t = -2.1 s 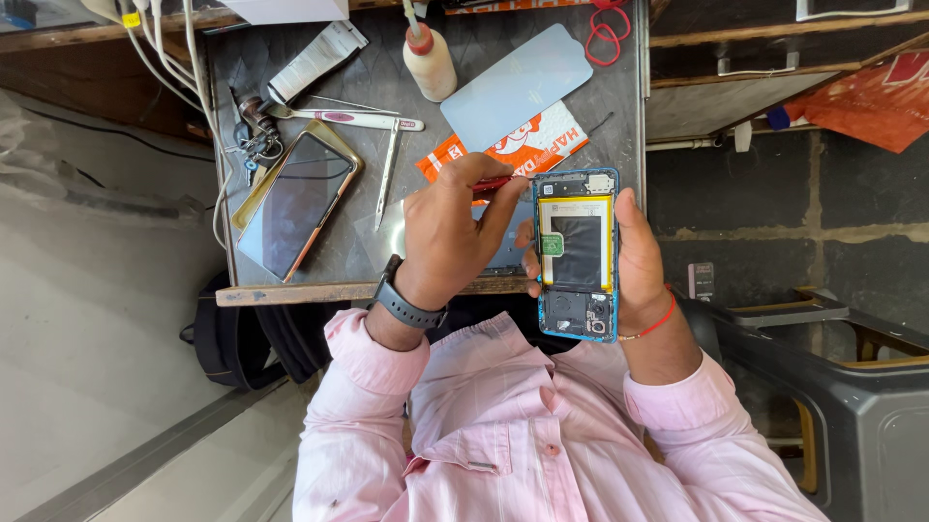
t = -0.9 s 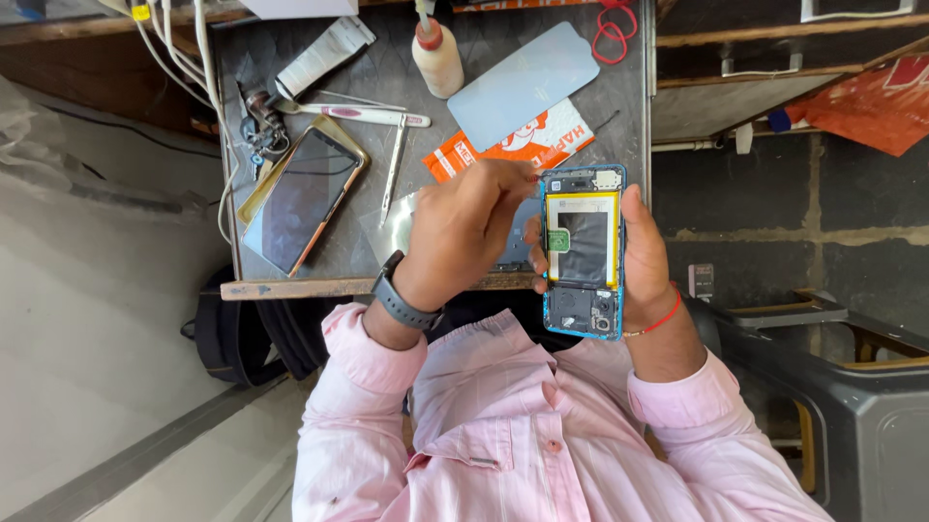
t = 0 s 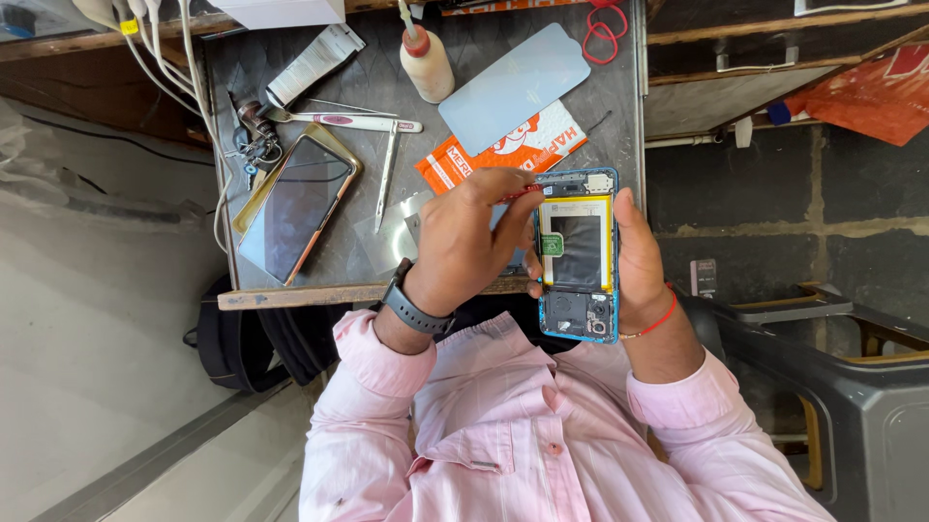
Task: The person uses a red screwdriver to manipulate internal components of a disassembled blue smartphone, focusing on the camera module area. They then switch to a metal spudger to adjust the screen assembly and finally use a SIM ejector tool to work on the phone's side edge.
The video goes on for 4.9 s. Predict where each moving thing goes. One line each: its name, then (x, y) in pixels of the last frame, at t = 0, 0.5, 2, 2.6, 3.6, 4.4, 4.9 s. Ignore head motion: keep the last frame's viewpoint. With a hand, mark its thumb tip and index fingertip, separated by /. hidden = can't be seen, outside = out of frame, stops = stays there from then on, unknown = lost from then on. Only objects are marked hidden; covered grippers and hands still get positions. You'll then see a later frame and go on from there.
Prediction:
red screwdriver: (520, 191) (532, 184) (525, 193) (548, 191) (533, 193) (522, 185) (536, 183)
left hand: (538, 198)/(512, 178) (547, 193)/(523, 190) (542, 199)/(520, 176) (561, 198)/(533, 188) (550, 202)/(525, 187) (537, 190)/(516, 173) (533, 206)/(532, 193)

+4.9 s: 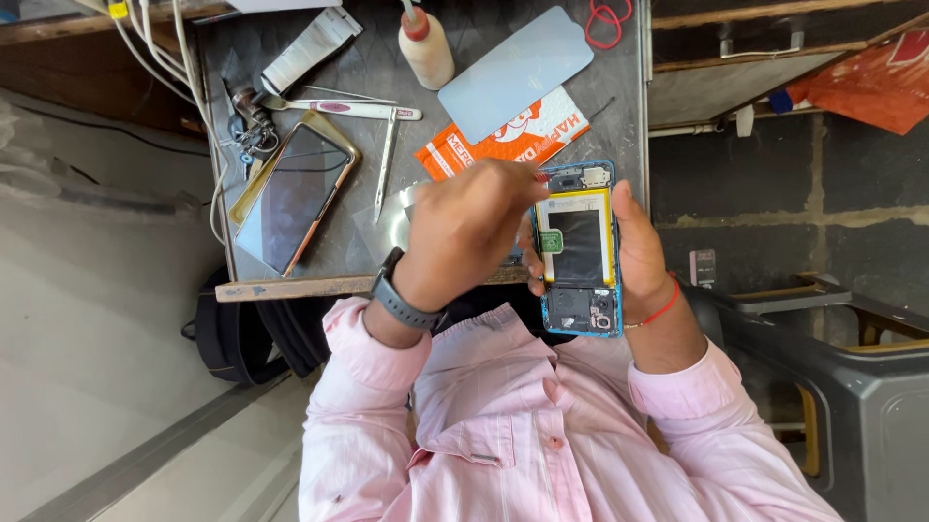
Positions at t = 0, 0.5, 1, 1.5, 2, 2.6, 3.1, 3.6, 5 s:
red screwdriver: (537, 177) (524, 177) (520, 176) (537, 177) (560, 183) (537, 181) (543, 185) (561, 194) (563, 195)
left hand: (534, 200)/(533, 188) (536, 186)/(507, 170) (541, 189)/(508, 160) (560, 187)/(523, 169) (550, 214)/(552, 200) (558, 191)/(524, 166) (557, 198)/(525, 177) (568, 212)/(548, 193) (576, 218)/(557, 193)

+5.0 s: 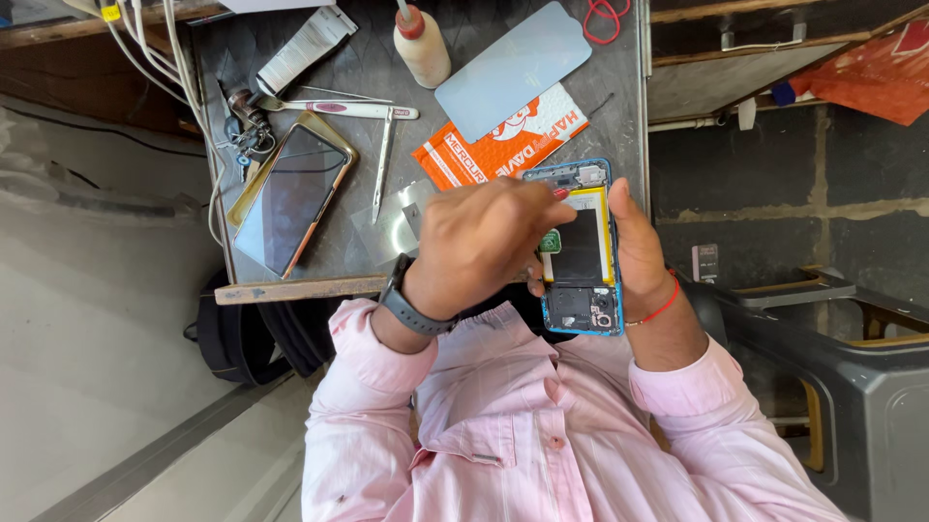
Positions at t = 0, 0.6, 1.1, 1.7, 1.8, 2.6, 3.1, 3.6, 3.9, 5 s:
red screwdriver: (557, 194) (571, 192) (574, 191) (576, 190) (574, 190) (556, 187) hidden hidden hidden hidden
left hand: (571, 217)/(551, 193) (579, 210)/(554, 197) (566, 232)/(585, 211) (586, 206)/(558, 194) (578, 228)/(578, 209) (578, 195)/(534, 195) (587, 229)/(590, 213) (562, 224)/(573, 191) (581, 210)/(589, 188) (572, 205)/(576, 179)
right hand: (627, 180)/(536, 207) (627, 181)/(539, 215) (627, 186)/(538, 205) (628, 181)/(537, 247) (627, 184)/(534, 211) (624, 183)/(528, 212) (622, 176)/(556, 183) (625, 179)/(540, 208) stops

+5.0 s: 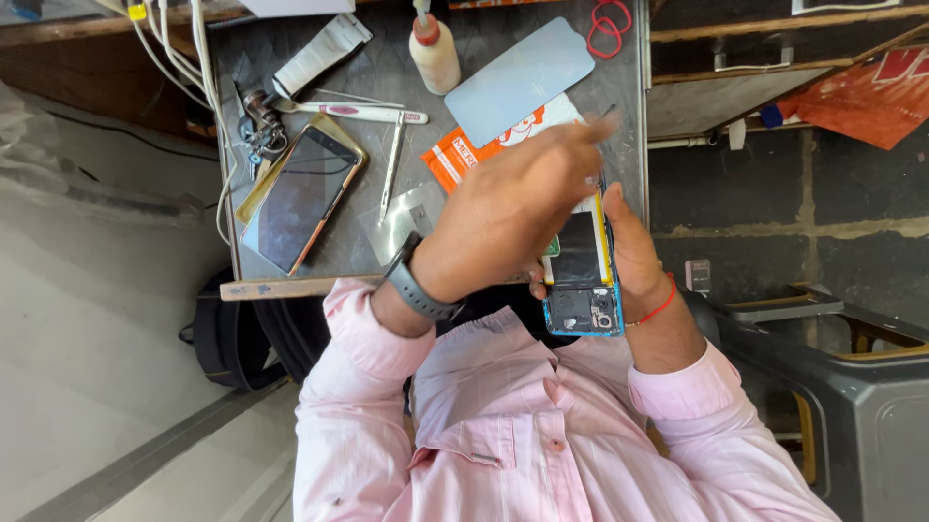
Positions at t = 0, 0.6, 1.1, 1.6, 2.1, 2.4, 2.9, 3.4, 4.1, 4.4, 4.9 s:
opened blue smartphone: (576, 249) (578, 252) (577, 246) (575, 247) (571, 250) (568, 250) (552, 224) (540, 231) (527, 238) (563, 241) (566, 271)
red screwdriver: hidden (565, 183) (462, 206) (495, 222) (457, 211) (482, 198) (394, 197) (388, 186) (381, 212) stops
left hand: (579, 203)/(584, 176) (579, 195)/(571, 168) (490, 206)/(460, 189) (508, 229)/(492, 209) (486, 209)/(453, 188) (510, 197)/(477, 177) (382, 221)/(385, 212) (422, 234)/(382, 196) (511, 319)/(499, 226) (474, 263)/(447, 228) (519, 224)/(507, 197)
right hand: (623, 182)/(538, 206) (622, 184)/(534, 216) (633, 182)/(533, 182) (632, 188)/(530, 179) (624, 184)/(525, 183) (620, 188)/(525, 191) (539, 268)/(528, 177) (531, 275)/(511, 185) (515, 280)/(502, 190) (557, 233)/(510, 199) (610, 203)/(521, 227)

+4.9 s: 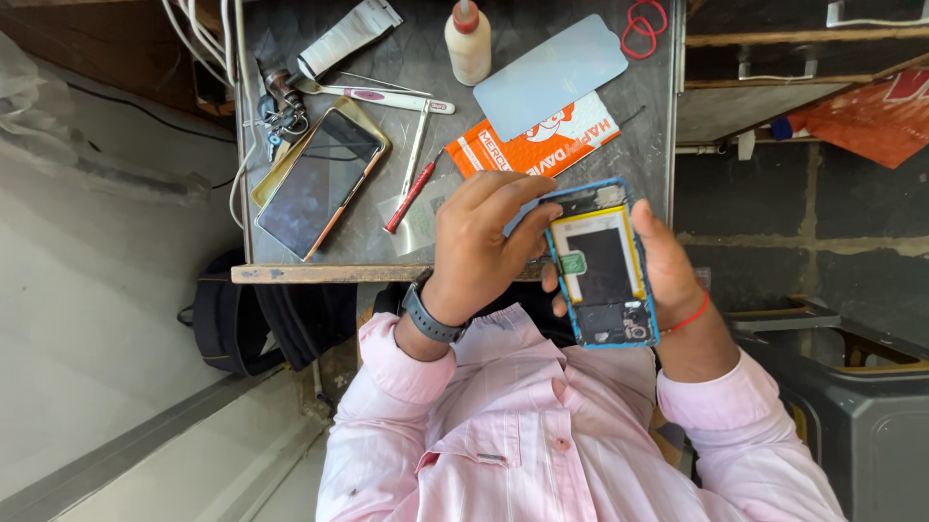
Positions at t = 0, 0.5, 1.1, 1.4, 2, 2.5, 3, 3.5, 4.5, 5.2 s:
opened blue smartphone: (598, 264) (593, 274) (594, 274) (611, 261) (594, 258) (601, 261) (635, 200) (633, 214) (624, 220) (634, 215)
left hand: (554, 214)/(546, 185) (593, 208)/(602, 192) (585, 197)/(581, 185) (579, 202)/(574, 185) (498, 195)/(499, 165) (472, 216)/(465, 214) (415, 219)/(405, 211) (306, 225)/(303, 233) outside outside
right hand: (647, 198)/(550, 219) (629, 211)/(545, 238) (625, 204)/(547, 239) (647, 190)/(565, 214) (645, 192)/(549, 203) (657, 192)/(549, 199) (699, 163)/(630, 122) (704, 176)/(615, 160) (702, 173)/(612, 154) (715, 169)/(624, 146)

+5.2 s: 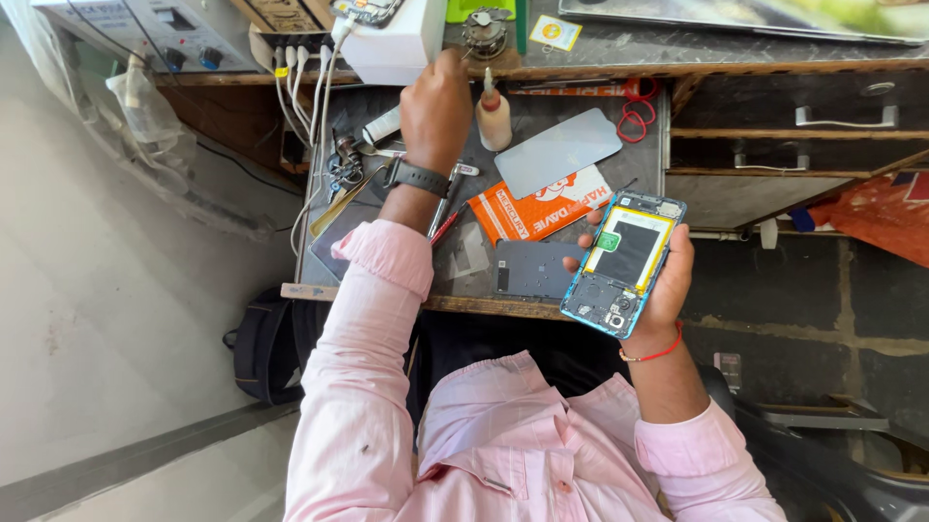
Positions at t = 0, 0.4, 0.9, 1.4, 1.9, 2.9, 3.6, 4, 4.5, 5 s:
opened blue smartphone: (624, 261) (620, 260) (624, 262) (649, 261) (648, 270) (648, 288) (643, 279) (641, 278) (637, 281) (629, 280)
metal SIM ejector pin: hidden hidden hidden hidden (571, 301) (599, 330) (508, 260) (462, 225) hidden hidden
left hand: (467, 59)/(457, 68) (475, 39)/(461, 51) (463, 53)/(454, 52) (517, 254)/(517, 255) (561, 302)/(563, 299) (588, 330)/(586, 336) (554, 309)/(552, 315) (464, 258)/(468, 235) (575, 339)/(577, 313) (562, 329)/(578, 317)
right hand: (690, 225)/(616, 204) (684, 222)/(610, 204) (689, 226)/(615, 205) (723, 241)/(649, 210) (707, 235)/(636, 201) (705, 248)/(638, 227) (708, 253)/(640, 230) (707, 249)/(639, 218) (697, 243)/(624, 221) (688, 236)/(614, 220)

